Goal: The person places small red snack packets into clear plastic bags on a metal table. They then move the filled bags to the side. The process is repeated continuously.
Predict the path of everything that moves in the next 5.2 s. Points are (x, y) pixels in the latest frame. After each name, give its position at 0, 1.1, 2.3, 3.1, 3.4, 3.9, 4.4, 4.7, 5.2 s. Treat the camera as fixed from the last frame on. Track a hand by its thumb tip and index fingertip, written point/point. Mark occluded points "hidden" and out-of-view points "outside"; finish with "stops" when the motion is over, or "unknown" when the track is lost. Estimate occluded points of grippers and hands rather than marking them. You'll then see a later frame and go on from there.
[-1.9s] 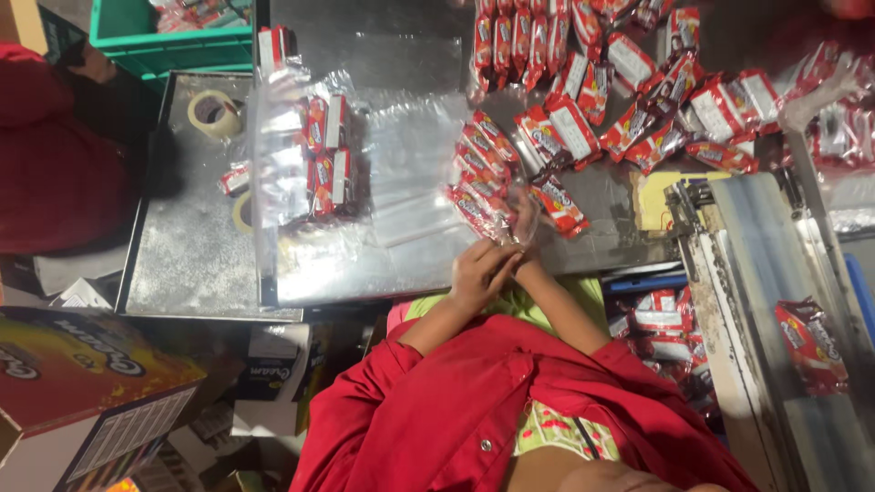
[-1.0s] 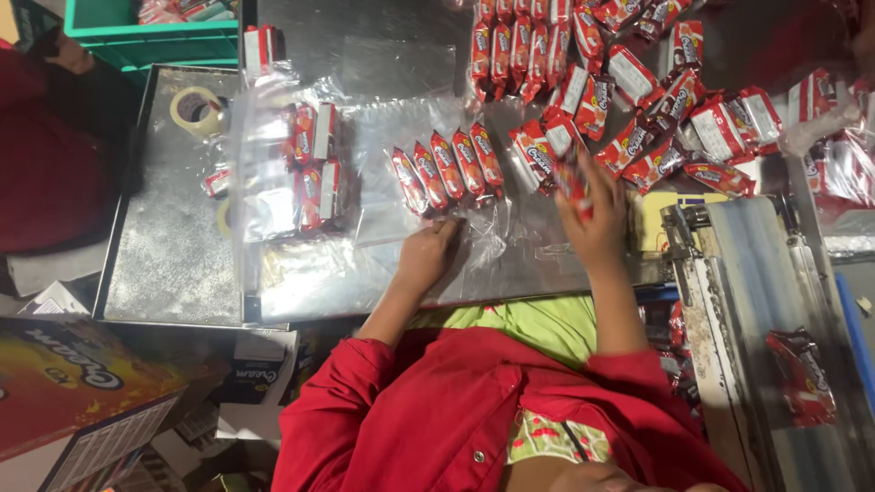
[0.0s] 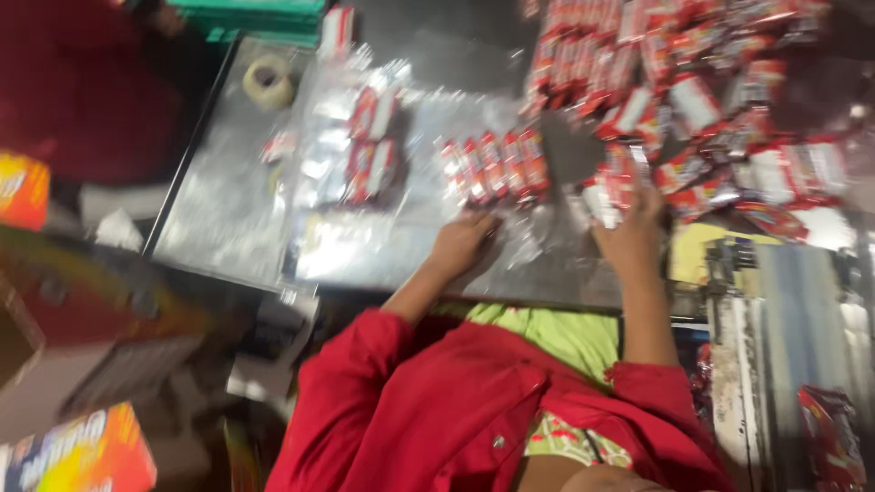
clear plastic bag: (495, 184) (531, 181) (531, 180) (502, 166) (529, 145) (580, 106) (641, 59) stops
clear plastic bag: hidden hidden hidden hidden (474, 181) (466, 185) (463, 172) (470, 157) (562, 173)
bunch of red snack packets: (615, 187) (546, 215) (546, 215) hidden hidden hidden hidden hidden hidden
bunch of red snack packets: hidden hidden (528, 299) (535, 182) hidden hidden hidden hidden hidden
left hand: (494, 232)/(498, 218) (520, 258)/(501, 231) (510, 224)/(509, 231) (449, 243)/(450, 214) (458, 247)/(457, 218) (452, 249)/(454, 222) (466, 233)/(480, 210) (477, 234)/(478, 230) (550, 236)/(558, 226)
right hand: (591, 222)/(638, 168) (537, 284)/(544, 269) (563, 306)/(547, 278) (497, 207)/(493, 181) unknown

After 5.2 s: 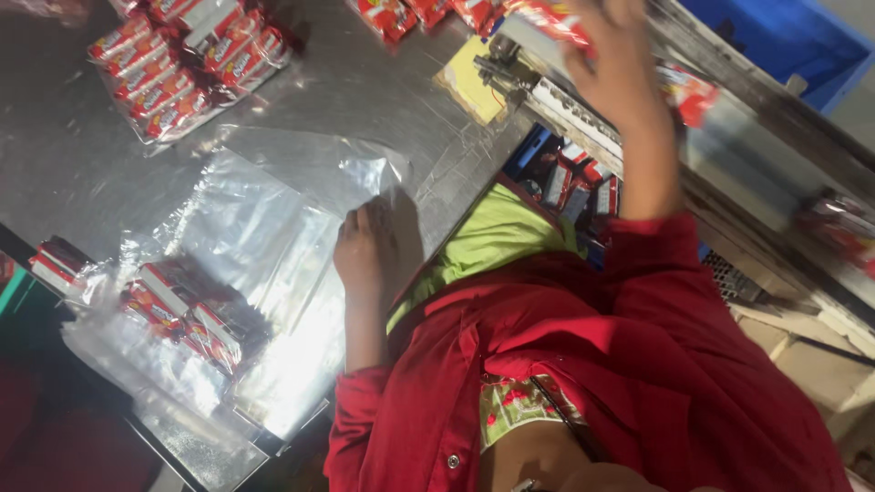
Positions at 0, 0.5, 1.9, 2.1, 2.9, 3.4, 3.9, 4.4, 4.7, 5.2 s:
clear plastic bag: (317, 184) (311, 197) (368, 172) (373, 169) (371, 171) (359, 181) (375, 180) (370, 188) (358, 186) (346, 193)
bunch of red snack packets: (554, 19) (593, 67) (356, 170) stops
bunch of red snack packets: hidden hidden hidden hidden (553, 81) (460, 217) (348, 197) (320, 199) stops
bunch of red snack packets: hidden hidden hidden hidden hidden hidden hidden (583, 107) (621, 113) (472, 287)
left hand: (381, 220)/(376, 207) (379, 239)/(374, 227) (396, 242)/(379, 235) (397, 240)/(386, 233) (399, 240)/(387, 233) (385, 236)/(375, 236) (422, 255)/(417, 252) (411, 237)/(405, 237) (390, 239)/(390, 241) (350, 232)/(365, 238)
right hand: (576, 47)/(575, 4) (592, 121)/(626, 21) (489, 110)/(506, 85) (543, 70)/(566, 46) (562, 101)/(581, 63) (501, 241)/(486, 191) (393, 244)/(387, 218) (588, 127)/(608, 71) (623, 144)/(659, 78) (518, 291)/(482, 243)

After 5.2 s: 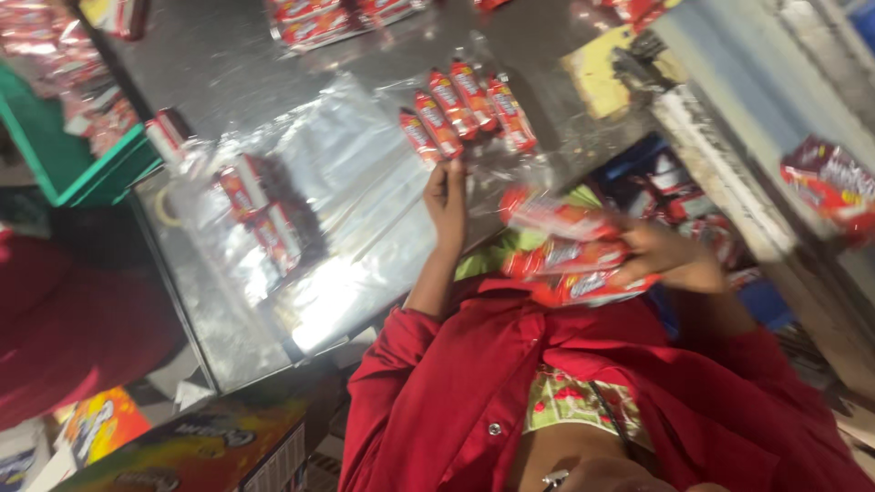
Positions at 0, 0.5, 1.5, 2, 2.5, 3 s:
clear plastic bag: (469, 123) (493, 106) (489, 105) (451, 78) (418, 14) (418, 14)
bunch of red snack packets: (571, 250) (536, 129) (525, 141) hidden hidden hidden
bunch of red snack packets: hidden hidden (545, 226) (457, 127) (410, 72) (410, 72)
left hand: (455, 166)/(466, 176) (547, 202)/(531, 186) (484, 167)/(483, 178) (476, 175)/(472, 157) (408, 238)/(401, 218) (430, 220)/(409, 193)
right hand: (614, 269)/(594, 209) (523, 145)/(547, 113) (564, 248)/(553, 203) (470, 169)/(486, 127) outside outside

